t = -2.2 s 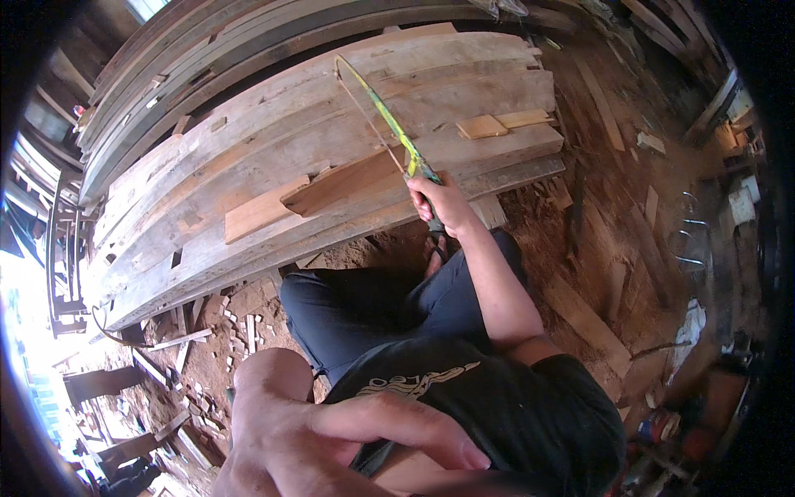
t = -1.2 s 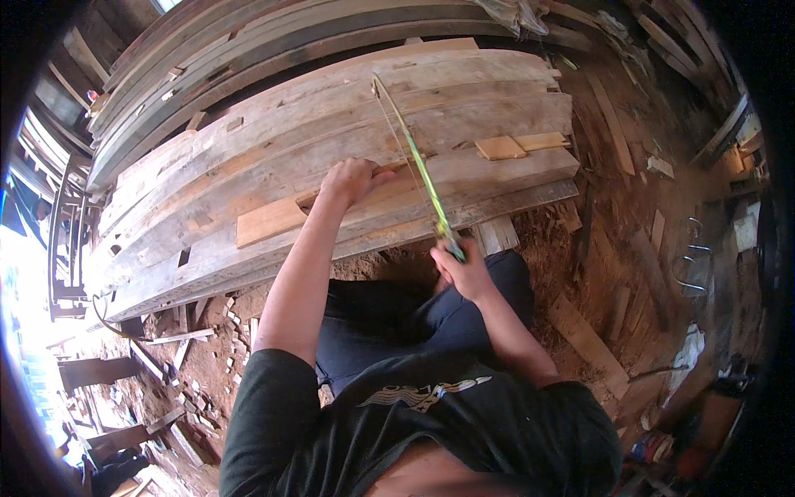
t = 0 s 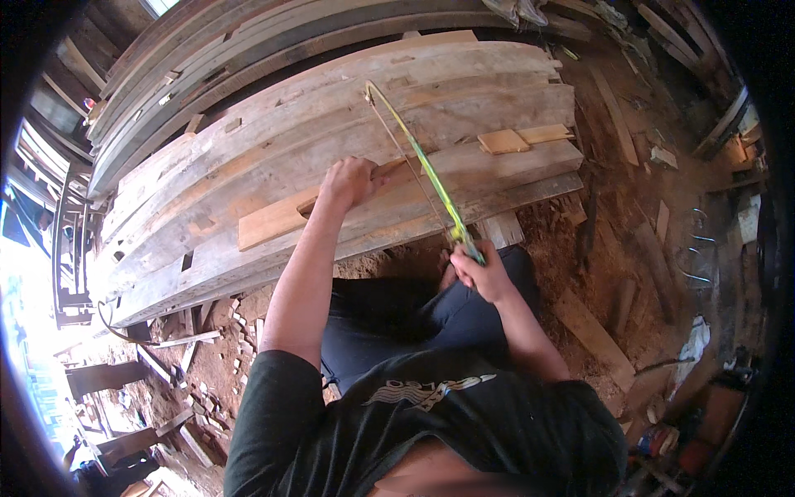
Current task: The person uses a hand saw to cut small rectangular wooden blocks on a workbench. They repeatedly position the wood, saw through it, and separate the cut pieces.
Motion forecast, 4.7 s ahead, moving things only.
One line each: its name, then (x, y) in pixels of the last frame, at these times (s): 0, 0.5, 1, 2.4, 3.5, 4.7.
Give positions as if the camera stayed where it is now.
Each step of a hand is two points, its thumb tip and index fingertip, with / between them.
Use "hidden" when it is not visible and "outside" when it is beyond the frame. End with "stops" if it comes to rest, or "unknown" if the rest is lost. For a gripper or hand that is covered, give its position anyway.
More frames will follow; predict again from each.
yellow-green hacksaw: (426, 166) (415, 145) (421, 152) (420, 142) (422, 155) (436, 173)
left hand: (385, 180)/(372, 174) (385, 179)/(370, 175) (387, 186)/(372, 181) (401, 185)/(386, 179) (394, 177)/(384, 171) (392, 175)/(383, 169)
right hand: (447, 246)/(456, 258) (437, 213)/(446, 227) (440, 228)/(449, 241) (434, 206)/(446, 225) (436, 230)/(450, 245) (462, 255)/(473, 273)

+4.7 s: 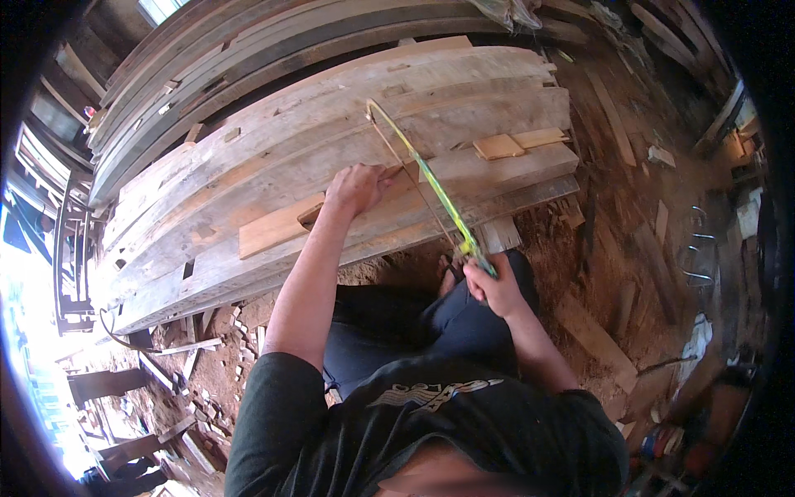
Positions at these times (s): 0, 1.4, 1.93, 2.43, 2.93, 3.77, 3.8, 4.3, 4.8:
yellow-green hacksaw: (431, 180) (418, 167) (413, 162) (424, 168) (427, 173) (410, 146) (411, 145) (415, 140) (425, 171)
right hand: (459, 261)/(469, 278) (436, 248)/(444, 255) (432, 226)/(441, 241) (442, 236)/(456, 257) (447, 245)/(459, 259) (430, 196)/(443, 220) (429, 204)/(442, 226) (435, 192)/(450, 213) (443, 251)/(451, 260)

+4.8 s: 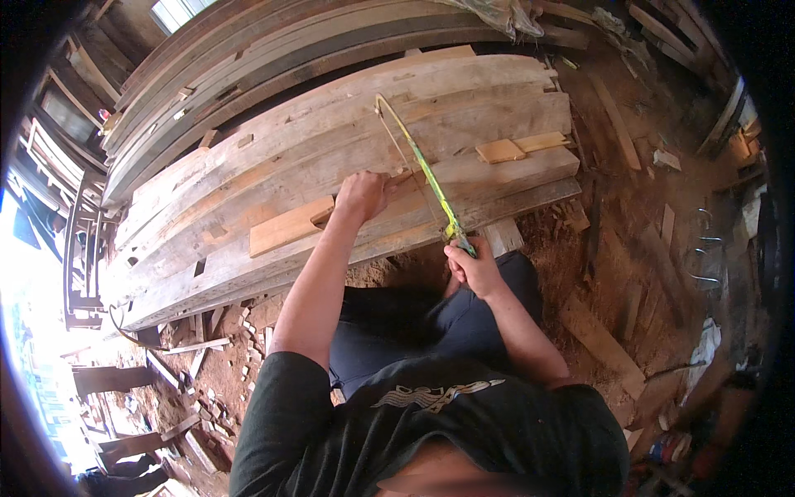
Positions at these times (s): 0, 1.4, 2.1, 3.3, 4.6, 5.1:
yellow-green hacksaw: (427, 173) (408, 182) (434, 162) stops
notched brown wooden board: (369, 200) (373, 229) (382, 238) (370, 231) stops
left hand: (394, 187)/(384, 183) (385, 201)/(375, 202) (381, 250)/(368, 225) (381, 242)/(390, 217) (388, 242)/(390, 213) (393, 244)/(388, 213)
right hand: (444, 248)/(452, 258) (424, 283)/(435, 280) (458, 227)/(468, 218) (664, 413)/(549, 430) (508, 274)/(537, 263) (436, 273)/(443, 254)

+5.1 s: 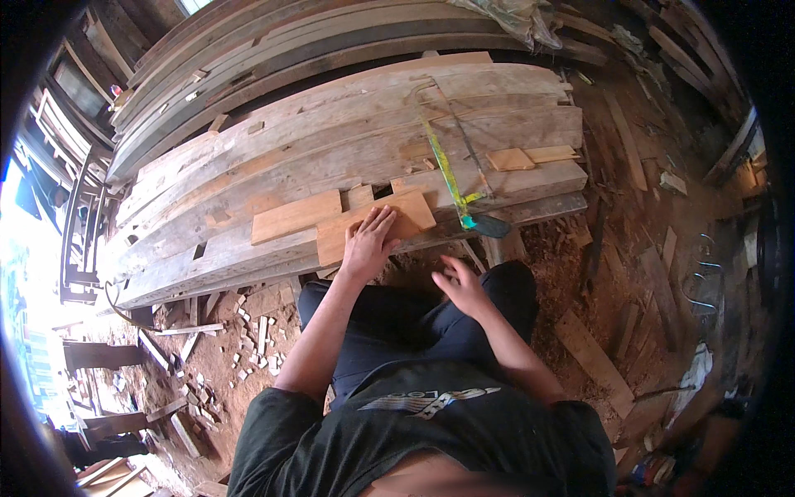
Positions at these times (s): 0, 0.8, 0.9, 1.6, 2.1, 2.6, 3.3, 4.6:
notched brown wooden board: (375, 227) (427, 231) (431, 238) (430, 286) (424, 290) (398, 286) (425, 238) (391, 252)
left hand: (396, 244)/(393, 211) (322, 304)/(327, 301) (330, 323)/(336, 318) (408, 245)/(402, 244) (391, 244)/(386, 248) (325, 269)/(330, 278) (327, 317)/(323, 263) (341, 341)/(317, 338)
right hand: (437, 276)/(445, 257) (451, 215)/(450, 218) (450, 216)/(454, 225) (418, 267)/(430, 255) (408, 274)/(416, 251) (471, 275)/(473, 262) (495, 254)/(487, 249) (430, 301)/(439, 291)

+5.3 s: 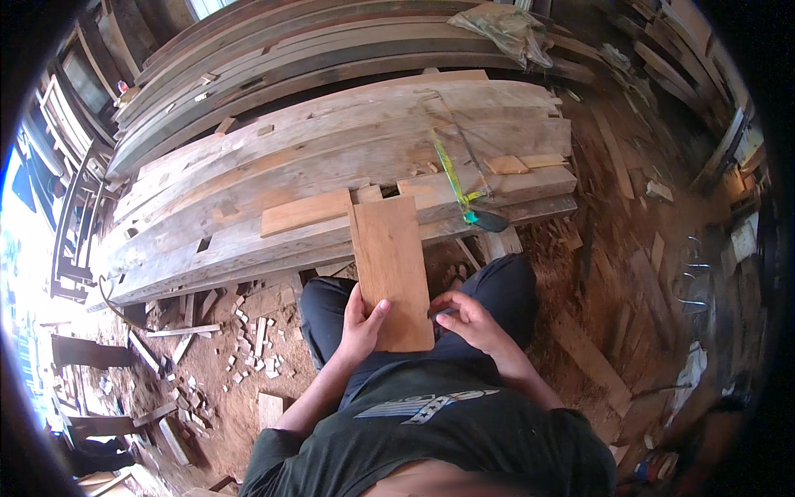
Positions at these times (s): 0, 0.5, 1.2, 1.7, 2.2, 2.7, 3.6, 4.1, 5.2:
notched brown wooden board: (391, 272) (415, 300) (409, 236) (404, 223) stops
left hand: (388, 300)/(378, 278) (362, 326)/(344, 299) (346, 325)/(340, 306) (416, 374)/(495, 273) (384, 393)/(555, 304) (600, 417)/(617, 380) (515, 304)/(552, 298) (604, 381)/(652, 346) (524, 299)/(545, 262)
right hand: (435, 318)/(431, 307) (431, 311)/(431, 310) (394, 233)/(399, 237) (404, 218)/(405, 226) (438, 224)/(431, 226) (439, 225)/(430, 227) (437, 226)/(427, 230) (440, 224)/(428, 233) (450, 218)/(425, 223)

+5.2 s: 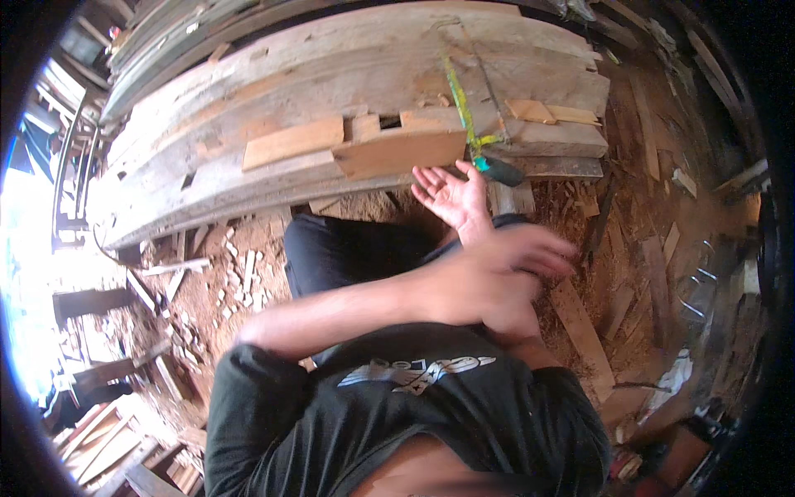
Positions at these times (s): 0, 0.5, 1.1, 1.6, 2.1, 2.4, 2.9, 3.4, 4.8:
yellow-green hacksaw: (462, 107) (462, 107) (462, 102) (510, 127) (472, 135) (473, 138) (468, 140) stops
notched brown wooden board: (400, 155) (408, 155) (407, 161) (406, 169) (404, 172) (404, 170) (404, 169) (405, 167) (402, 174)
left hand: (527, 292)/(562, 249) (411, 161)/(413, 129) (412, 163)/(412, 143) (427, 171)/(418, 158) stops
right hand: (457, 161)/(428, 163) (461, 177)/(444, 174) (478, 177)/(488, 159) (498, 220)/(500, 228) (469, 241)/(472, 246) (467, 244)/(469, 248) (463, 243)/(465, 251) (463, 239)/(466, 246) (465, 212)/(473, 227)

